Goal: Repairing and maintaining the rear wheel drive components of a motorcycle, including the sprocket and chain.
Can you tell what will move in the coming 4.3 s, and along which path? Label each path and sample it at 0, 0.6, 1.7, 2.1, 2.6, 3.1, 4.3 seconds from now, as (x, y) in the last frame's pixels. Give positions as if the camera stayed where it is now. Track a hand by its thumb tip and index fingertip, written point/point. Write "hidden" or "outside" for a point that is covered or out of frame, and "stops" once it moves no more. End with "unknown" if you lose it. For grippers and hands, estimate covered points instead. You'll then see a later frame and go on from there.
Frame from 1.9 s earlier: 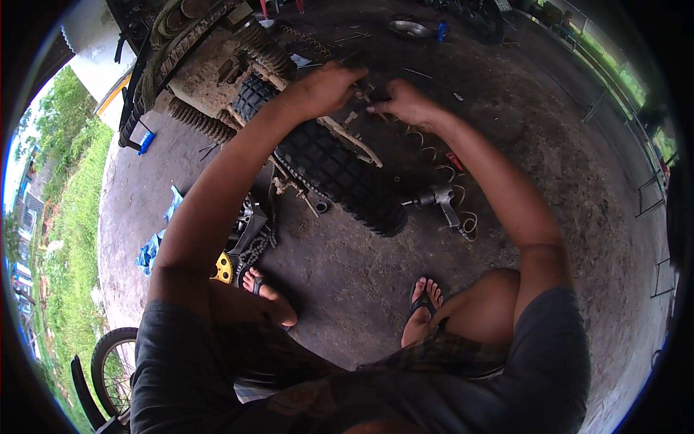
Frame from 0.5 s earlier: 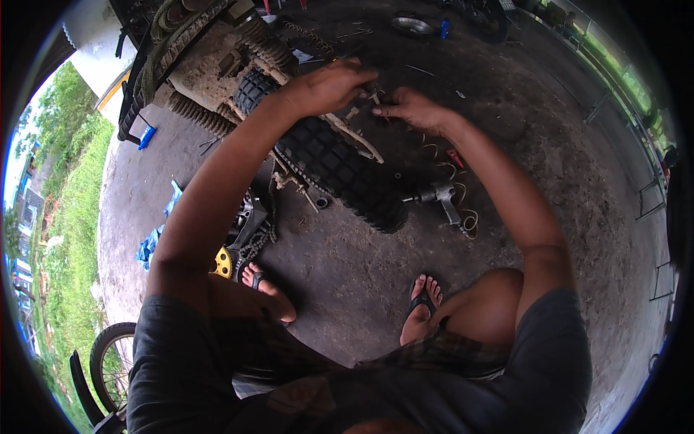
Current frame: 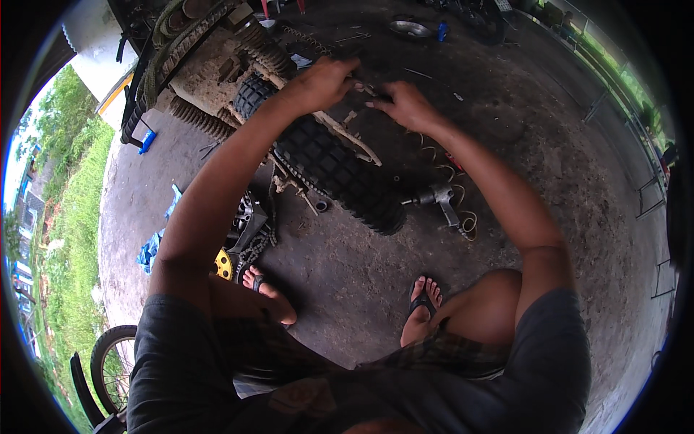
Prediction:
small metal chain adjuster: (369, 90) (374, 92) (267, 128) (237, 170) (237, 205) (234, 212) (237, 200)
left hand: (359, 84)/(357, 68) (355, 89)/(359, 77) (242, 144)/(246, 122) (212, 186)/(215, 175) (218, 205)/(220, 202) (215, 214)/(216, 212) (221, 194)/(223, 193)
right hand: (370, 105)/(378, 100) (374, 107)/(376, 109) (285, 132)/(291, 116) (238, 180)/(244, 174) (237, 210)/(243, 204) (231, 214)/(235, 207) (237, 199)/(242, 197)

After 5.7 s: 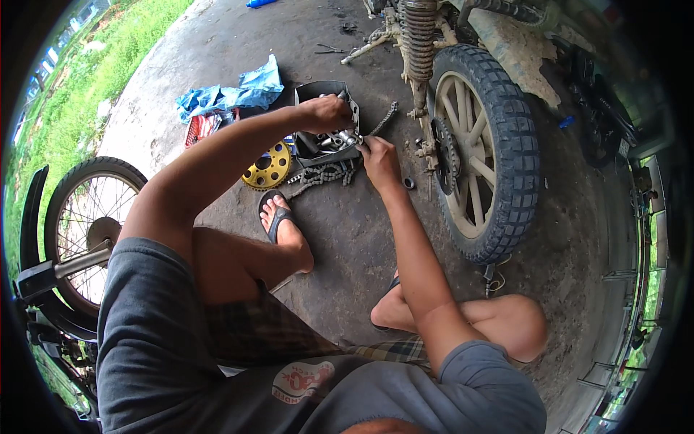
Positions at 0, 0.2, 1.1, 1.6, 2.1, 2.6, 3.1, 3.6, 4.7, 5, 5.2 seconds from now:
small metal chain adjuster: (361, 142) (364, 143) (364, 148) (364, 148) (362, 154) (356, 161) (354, 165) (356, 162) (369, 156) (358, 154) (362, 156)
left hand: (350, 127)/(348, 125) (356, 123)/(345, 127) (356, 132)/(350, 131) (360, 139)/(356, 132) (348, 152)/(348, 142) (342, 149)/(338, 143) (350, 160)/(336, 158) (343, 147)/(334, 155) (349, 139)/(347, 140) (352, 135)/(349, 133) (341, 141)/(336, 145)
right hand: (361, 145)/(364, 143) (362, 147)/(363, 144) (362, 152)/(366, 149) (364, 154)/(366, 152) (359, 160)/(360, 157) (355, 165)/(358, 163) (354, 167)/(357, 161) (354, 164)/(358, 160) (367, 158)/(366, 152) (358, 161)/(356, 162) (363, 161)/(366, 152)

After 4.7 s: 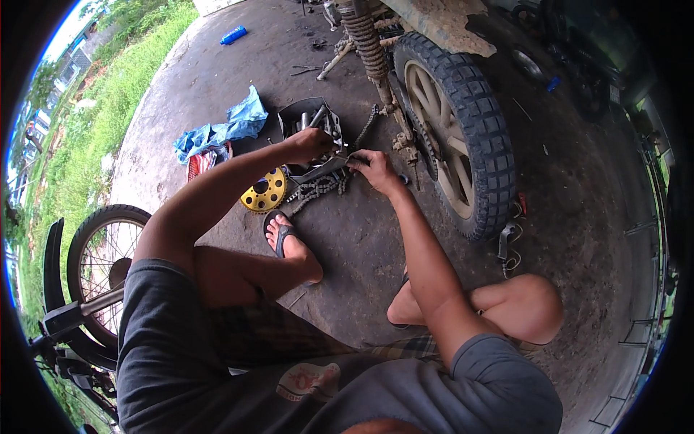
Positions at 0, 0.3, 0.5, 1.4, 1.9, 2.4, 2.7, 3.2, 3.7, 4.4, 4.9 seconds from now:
small metal chain adjuster: (352, 161) (342, 161) (346, 162) (364, 129) (525, 138) (536, 107) (502, 123) (470, 136) (470, 131) (481, 126) (515, 132)
left hand: (331, 149)/(330, 151) (331, 144)/(329, 144) (325, 152)/(322, 157) (345, 116)/(337, 120) (520, 116)/(505, 105) (535, 100)/(519, 90) (504, 113)/(492, 96) (464, 95)/(461, 96) (454, 102)/(456, 111) (469, 114)/(476, 117) (512, 121)/(513, 115)
right hand: (350, 163)/(350, 157) (343, 167)/(342, 169) (348, 166)/(349, 158) (362, 138)/(375, 130) (530, 157)/(550, 142) (542, 117)/(540, 115) (507, 135)/(504, 132) (472, 138)/(466, 143) (471, 130)/(467, 136) (487, 133)/(485, 134) (515, 145)/(508, 144)

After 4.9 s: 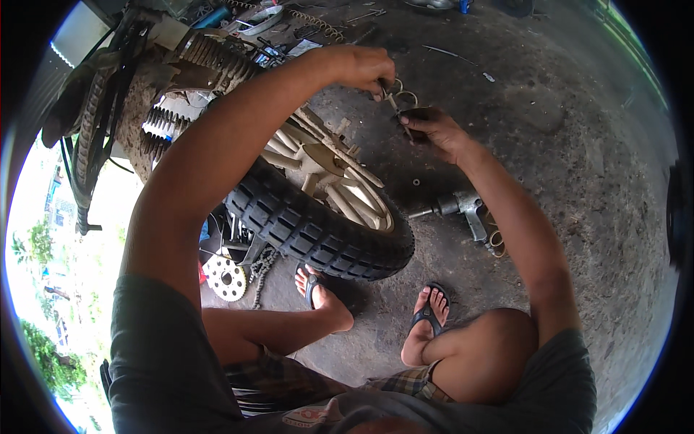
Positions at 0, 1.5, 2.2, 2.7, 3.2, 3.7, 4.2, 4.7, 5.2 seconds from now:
small metal chain adjuster: (394, 104) (407, 99) (411, 107) (423, 113) (420, 116) (421, 115) (427, 112) (421, 116) (417, 117)
left hand: (377, 97)/(378, 88) (397, 89)/(396, 78) (398, 89)/(402, 80) (398, 113)/(391, 112) (407, 108)/(400, 95) (393, 111)/(387, 110) (402, 108)/(388, 109) (406, 111)/(397, 96) (398, 114)/(381, 108)
right hand: (402, 120)/(399, 122) (414, 114)/(418, 113) (412, 119)/(418, 121) (431, 113)/(440, 105) (418, 129)/(425, 129) (431, 124)/(438, 122) (433, 118)/(440, 114) (422, 128)/(428, 132) (425, 129)/(431, 124)

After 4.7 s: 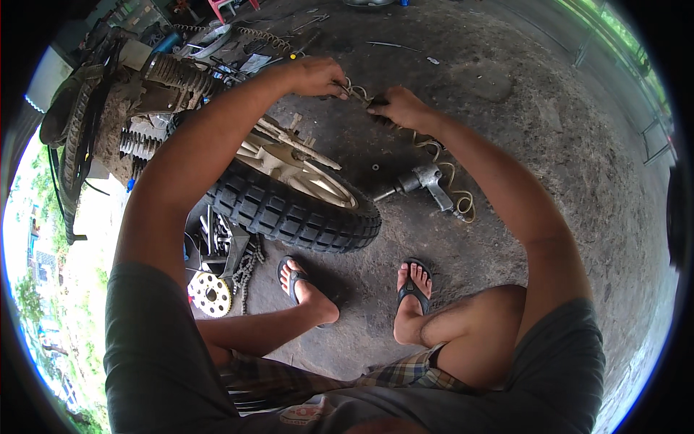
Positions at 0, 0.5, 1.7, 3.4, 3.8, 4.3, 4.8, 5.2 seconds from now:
left hand: (350, 97)/(341, 86) (344, 102)/(329, 99) (346, 105)/(329, 105) (351, 89)/(340, 94) (352, 88)/(338, 95) (354, 88)/(340, 93) (354, 84)/(339, 85) (352, 86)/(335, 86)
right hand: (368, 110)/(375, 114) (372, 112)/(377, 107) (375, 109)/(380, 101) (375, 101)/(378, 93) (374, 103)/(378, 97) (376, 103)/(382, 98) (377, 104)/(377, 100) (375, 104)/(377, 99)

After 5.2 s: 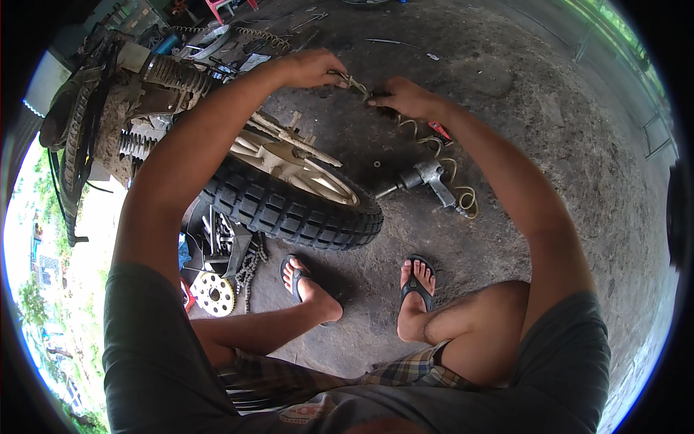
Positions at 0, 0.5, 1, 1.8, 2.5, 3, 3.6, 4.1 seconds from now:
small metal chain adjuster: (363, 90) (366, 84) (357, 91) (310, 133) stops
left hand: (351, 83)/(334, 83) (349, 78)/(332, 89) (337, 94)/(327, 98) (275, 122)/(283, 121) (267, 124)/(275, 121) stops
right hand: (374, 100)/(377, 96) (378, 92)/(380, 87) (360, 101)/(367, 101) (314, 135)/(316, 138) (307, 135)/(308, 140) (313, 133)/(313, 139) (310, 134)/(310, 135) (305, 135)/(309, 137)

